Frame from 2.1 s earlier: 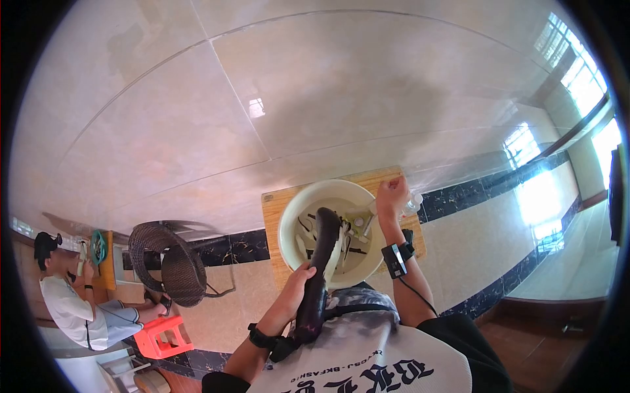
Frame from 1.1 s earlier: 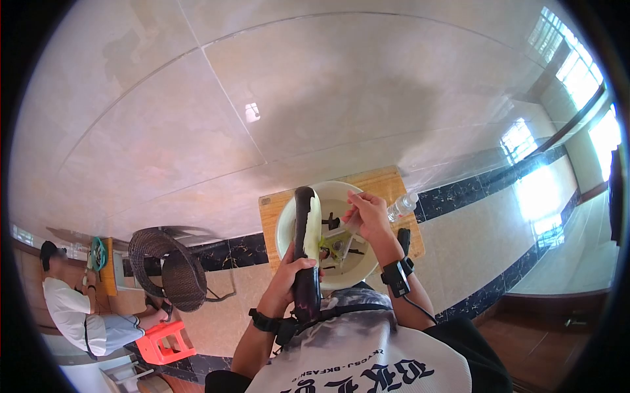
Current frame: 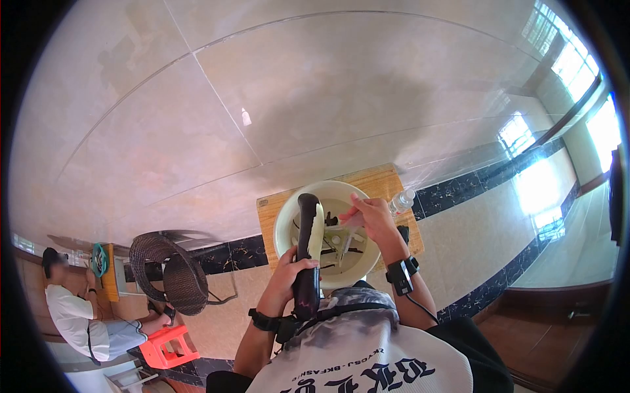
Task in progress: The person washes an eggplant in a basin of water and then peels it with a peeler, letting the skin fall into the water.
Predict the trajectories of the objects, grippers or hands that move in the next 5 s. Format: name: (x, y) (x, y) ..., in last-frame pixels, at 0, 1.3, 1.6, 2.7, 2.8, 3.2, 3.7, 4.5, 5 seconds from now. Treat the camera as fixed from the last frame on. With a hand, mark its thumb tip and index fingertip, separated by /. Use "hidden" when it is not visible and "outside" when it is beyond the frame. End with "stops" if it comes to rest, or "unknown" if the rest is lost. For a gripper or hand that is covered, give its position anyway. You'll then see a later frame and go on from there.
long purple eggplant: (309, 254) (315, 251) (318, 251) (316, 259) (316, 260) (313, 266) (314, 272) (302, 266) (305, 266)
green peeler with metal handle: (345, 234) (349, 230) (341, 235) (343, 229) (343, 228) (344, 222) (348, 209) (355, 222) (348, 223)
left hand: (313, 263)/(313, 249) (319, 258)/(317, 245) (319, 258)/(320, 242) (325, 284)/(318, 254) (325, 285)/(318, 254) (321, 290)/(314, 257) (317, 299)/(315, 265) (308, 288)/(303, 263) (310, 286)/(307, 263)
right hand: (353, 194)/(351, 210) (362, 187)/(353, 194) (353, 185)/(347, 194) (355, 181)/(358, 190) (354, 181)/(357, 190) (356, 175)/(359, 183) (361, 166)/(363, 175) (362, 181)/(364, 187) (365, 176)/(367, 181)

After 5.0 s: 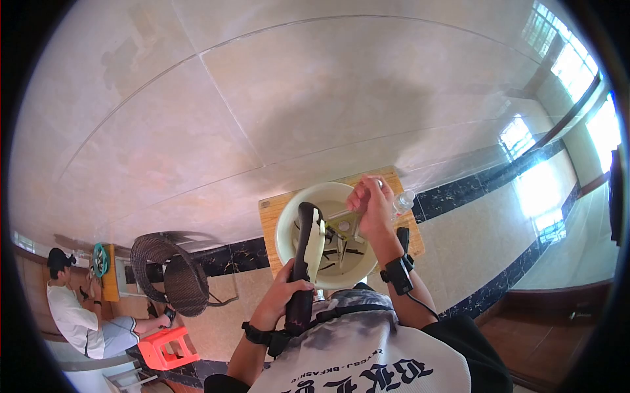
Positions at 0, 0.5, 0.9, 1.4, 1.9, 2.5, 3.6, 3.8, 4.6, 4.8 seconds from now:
long purple eggplant: (306, 265) (310, 270) (310, 273) (315, 276) (304, 266) (308, 263) (305, 258) (301, 255) (308, 260) (308, 261)
green peeler with metal handle: (348, 223) (340, 230) (342, 229) (356, 211) (347, 225) (340, 224) (349, 222) (341, 225) (334, 232) (333, 233)
left hand: (311, 285)/(308, 263) (317, 291)/(314, 265) (315, 296)/(314, 267) (314, 308)/(316, 276) (310, 292)/(305, 264) (312, 297)/(308, 262) (311, 273)/(308, 255) (311, 275)/(308, 253) (324, 272)/(316, 246) (325, 267)/(316, 245)
right hand: (365, 177)/(367, 182) (351, 184)/(354, 189) (353, 182)/(357, 187) (372, 171)/(374, 177) (366, 180)/(369, 187) (358, 180)/(361, 186) (370, 180)/(372, 187) (362, 180)/(364, 187) (354, 181)/(357, 188) (353, 183)/(356, 190)

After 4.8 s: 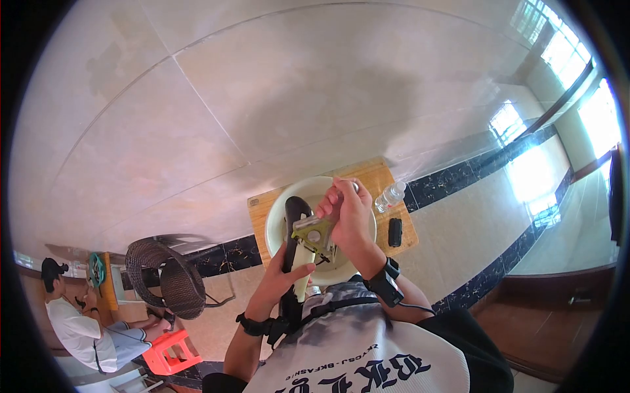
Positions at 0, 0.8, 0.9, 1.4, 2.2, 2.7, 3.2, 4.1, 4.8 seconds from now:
long purple eggplant: (296, 260) (298, 263) (297, 263) (296, 262) (295, 261) (297, 264) (295, 268) (294, 268) (299, 275)
green peeler with metal handle: (319, 232) (322, 230) (320, 230) (319, 228) (323, 226) (319, 230) (327, 223) (322, 236) (331, 224)
left hand: (313, 266)/(304, 244) (316, 267)/(306, 246) (315, 267)/(305, 246) (314, 266)/(304, 245) (313, 265)/(302, 246) (314, 270)/(303, 247) (313, 277)/(301, 253) (312, 270)/(299, 253) (317, 284)/(305, 258)
right hand: (338, 178)/(341, 185) (343, 179)/(345, 187) (342, 179)/(344, 186) (341, 176)/(343, 185) (349, 175)/(351, 183) (341, 177)/(344, 185) (350, 173)/(353, 180) (340, 184)/(344, 192) (351, 177)/(354, 183)

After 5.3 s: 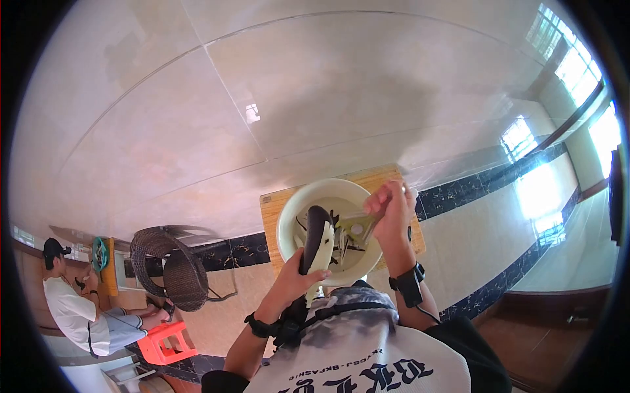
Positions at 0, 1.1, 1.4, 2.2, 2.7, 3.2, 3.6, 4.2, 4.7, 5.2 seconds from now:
long purple eggplant: (311, 267) (314, 269) (314, 270) (315, 275) (305, 256) (309, 251) stops
green peeler with metal handle: (361, 226) (345, 238) (344, 238) (362, 214) (350, 229) (342, 233) (344, 233) (348, 228) stops
left hand: (329, 274)/(317, 254) (331, 277)/(322, 250) (330, 278)/(320, 253) (328, 285)/(319, 258) (320, 265)/(314, 242) (321, 261)/(319, 247) (324, 261)/(323, 248) stops
right hand: (388, 179)/(390, 188) (364, 186)/(368, 194) (363, 186)/(365, 193) (388, 171)/(390, 179) (374, 184)/(376, 190) (356, 188)/(359, 195) (359, 185)/(361, 193) (365, 183)/(366, 191) (359, 180)/(360, 187) (366, 177)/(367, 184)

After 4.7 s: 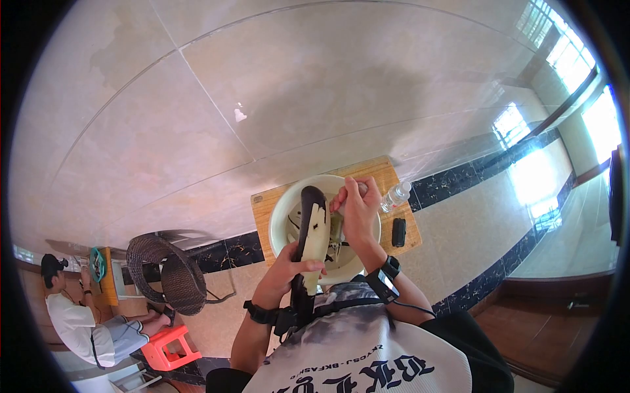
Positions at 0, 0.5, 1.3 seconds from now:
left hand: (320, 265)/(322, 247) (316, 262)/(319, 248) (309, 257)/(308, 235)
right hand: (349, 177)/(351, 184) (357, 174)/(358, 181) (318, 231)/(320, 227)

